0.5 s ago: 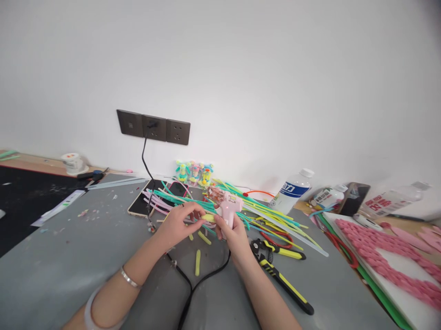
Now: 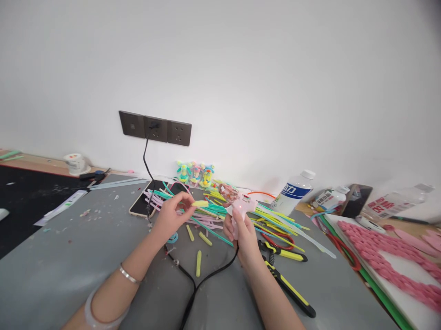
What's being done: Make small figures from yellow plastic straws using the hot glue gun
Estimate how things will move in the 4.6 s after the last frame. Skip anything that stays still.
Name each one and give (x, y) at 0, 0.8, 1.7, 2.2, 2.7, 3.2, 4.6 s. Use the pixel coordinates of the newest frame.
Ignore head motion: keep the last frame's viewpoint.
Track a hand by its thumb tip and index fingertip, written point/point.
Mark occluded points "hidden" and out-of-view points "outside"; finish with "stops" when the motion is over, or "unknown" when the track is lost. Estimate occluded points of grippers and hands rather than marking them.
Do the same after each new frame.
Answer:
pink hot glue gun: (238, 205) (220, 211) (222, 210) stops
short folded yellow straw piece: (201, 204) (195, 199) stops
left hand: (193, 206)/(192, 206) (188, 203)/(189, 202) stops
right hand: (232, 208)/(224, 209) (216, 218)/(208, 224) (216, 216)/(214, 227) (219, 215)/(213, 224) (220, 215)/(215, 224) stops

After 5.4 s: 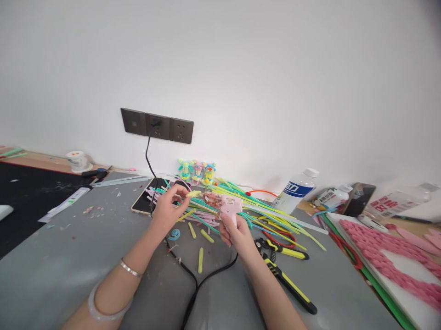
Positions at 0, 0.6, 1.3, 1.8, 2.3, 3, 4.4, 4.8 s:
pink hot glue gun: (227, 206) (227, 206) (228, 206) (256, 192) (120, 165) (97, 227) (106, 226) (106, 226)
short folded yellow straw piece: (194, 194) (194, 195) (195, 195) (197, 196) (198, 199) (199, 203) (204, 202) (204, 202)
V-folded yellow straw piece: (207, 236) (207, 236) (207, 236) (207, 236) (207, 236) (207, 236) (223, 206) (222, 200)
right hand: (222, 212)/(216, 221) (221, 212)/(218, 222) (223, 212)/(217, 220) (257, 197)/(249, 206) (122, 175)/(136, 160) (118, 231)/(121, 218) (222, 203)/(227, 204) (225, 199)/(228, 202)

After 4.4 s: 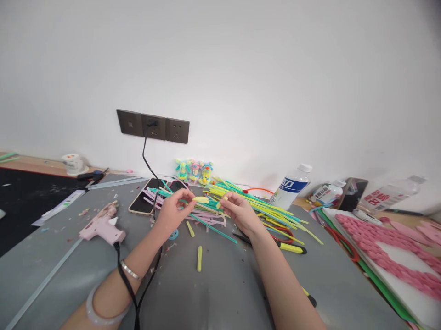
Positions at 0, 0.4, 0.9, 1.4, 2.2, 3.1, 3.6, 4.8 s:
short folded yellow straw piece: (201, 200) (202, 200) (202, 201) (203, 202) (211, 231) (197, 195) (197, 195) (204, 203)
V-folded yellow straw piece: (220, 203) (219, 197) (216, 195) (213, 194) (217, 191) hidden hidden (209, 238)
short folded yellow straw piece: (199, 258) (199, 258) (199, 258) (199, 258) (199, 258) (199, 258) (199, 247) (215, 196)
left hand: (194, 201)/(194, 201) (195, 201)/(194, 202) (197, 202)/(195, 203) (197, 203)/(195, 203) (206, 228)/(206, 229) (192, 197)/(189, 197) (192, 197)/(189, 197) (200, 203)/(196, 204)
right hand: (219, 199)/(225, 201) (223, 196)/(225, 199) (221, 196)/(221, 196) (217, 196)/(220, 197) (223, 192)/(225, 193) (205, 260)/(197, 257) (200, 250)/(201, 249) (220, 199)/(222, 199)

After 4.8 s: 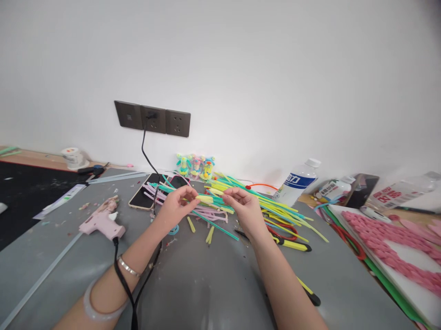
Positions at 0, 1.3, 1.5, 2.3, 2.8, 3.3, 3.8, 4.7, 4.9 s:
short folded yellow straw piece: (216, 192) (208, 202) (208, 202) (208, 204) (208, 205) (207, 205) (208, 207) (206, 209) (207, 206)
left hand: (201, 199)/(197, 200) (201, 201)/(197, 201) (201, 200)/(198, 200) (201, 204)/(201, 203) (206, 205)/(203, 204) (203, 204)/(202, 204) (202, 206)/(204, 206) (201, 209)/(203, 210) (202, 207)/(204, 202)
right hand: (221, 195)/(224, 195) (212, 201)/(215, 197) (220, 193)/(218, 192) (210, 204)/(208, 203) (207, 206)/(209, 197) (210, 209)/(210, 201) (209, 209)/(210, 207) stops

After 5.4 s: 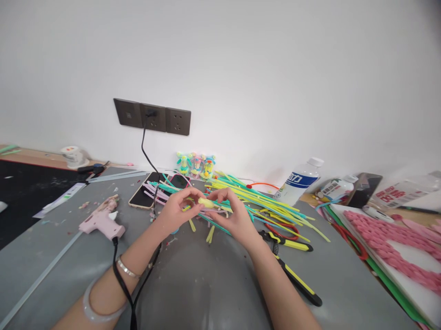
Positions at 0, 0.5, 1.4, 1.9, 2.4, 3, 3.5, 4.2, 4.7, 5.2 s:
short folded yellow straw piece: (206, 203) (206, 206) (205, 207) (210, 203) (213, 201) (222, 191) (213, 199) (196, 237) stops
V-folded yellow straw piece: (210, 235) (210, 235) (210, 235) (210, 235) (210, 235) (210, 235) (210, 235) (210, 235) (208, 214) (208, 207)
short folded yellow straw piece: (207, 204) (207, 207) (206, 208) (212, 205) (214, 203) (223, 193) (214, 201) (197, 240) stops
left hand: (205, 205)/(204, 201) (205, 205)/(206, 207) (193, 189)/(196, 185) (192, 188)/(186, 182) (194, 188)/(192, 186) (189, 184)/(186, 179) (194, 188)/(194, 189) (201, 196)/(196, 191) (204, 200)/(203, 200) (207, 204)/(207, 207)
right hand: (208, 210)/(218, 206) (206, 210)/(209, 205) (205, 209)/(208, 208) (212, 204)/(213, 203) (214, 203)/(216, 202) (223, 192)/(224, 193) (214, 200)/(217, 201) (213, 232)/(208, 232) (211, 216)/(210, 215) (210, 205)/(208, 207)

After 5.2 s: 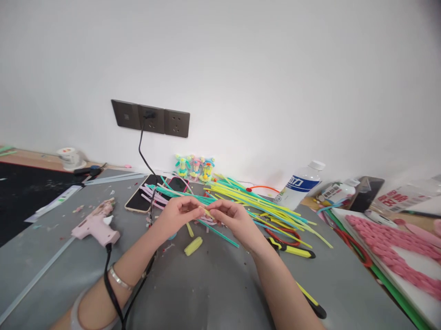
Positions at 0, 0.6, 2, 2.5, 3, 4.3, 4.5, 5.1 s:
left hand: (205, 209)/(205, 212) (205, 208)/(205, 207) (209, 212)/(207, 211) (205, 207)/(202, 209) (205, 205)/(200, 207) (207, 206)/(199, 205) (208, 209)/(202, 199) (209, 211)/(199, 207)

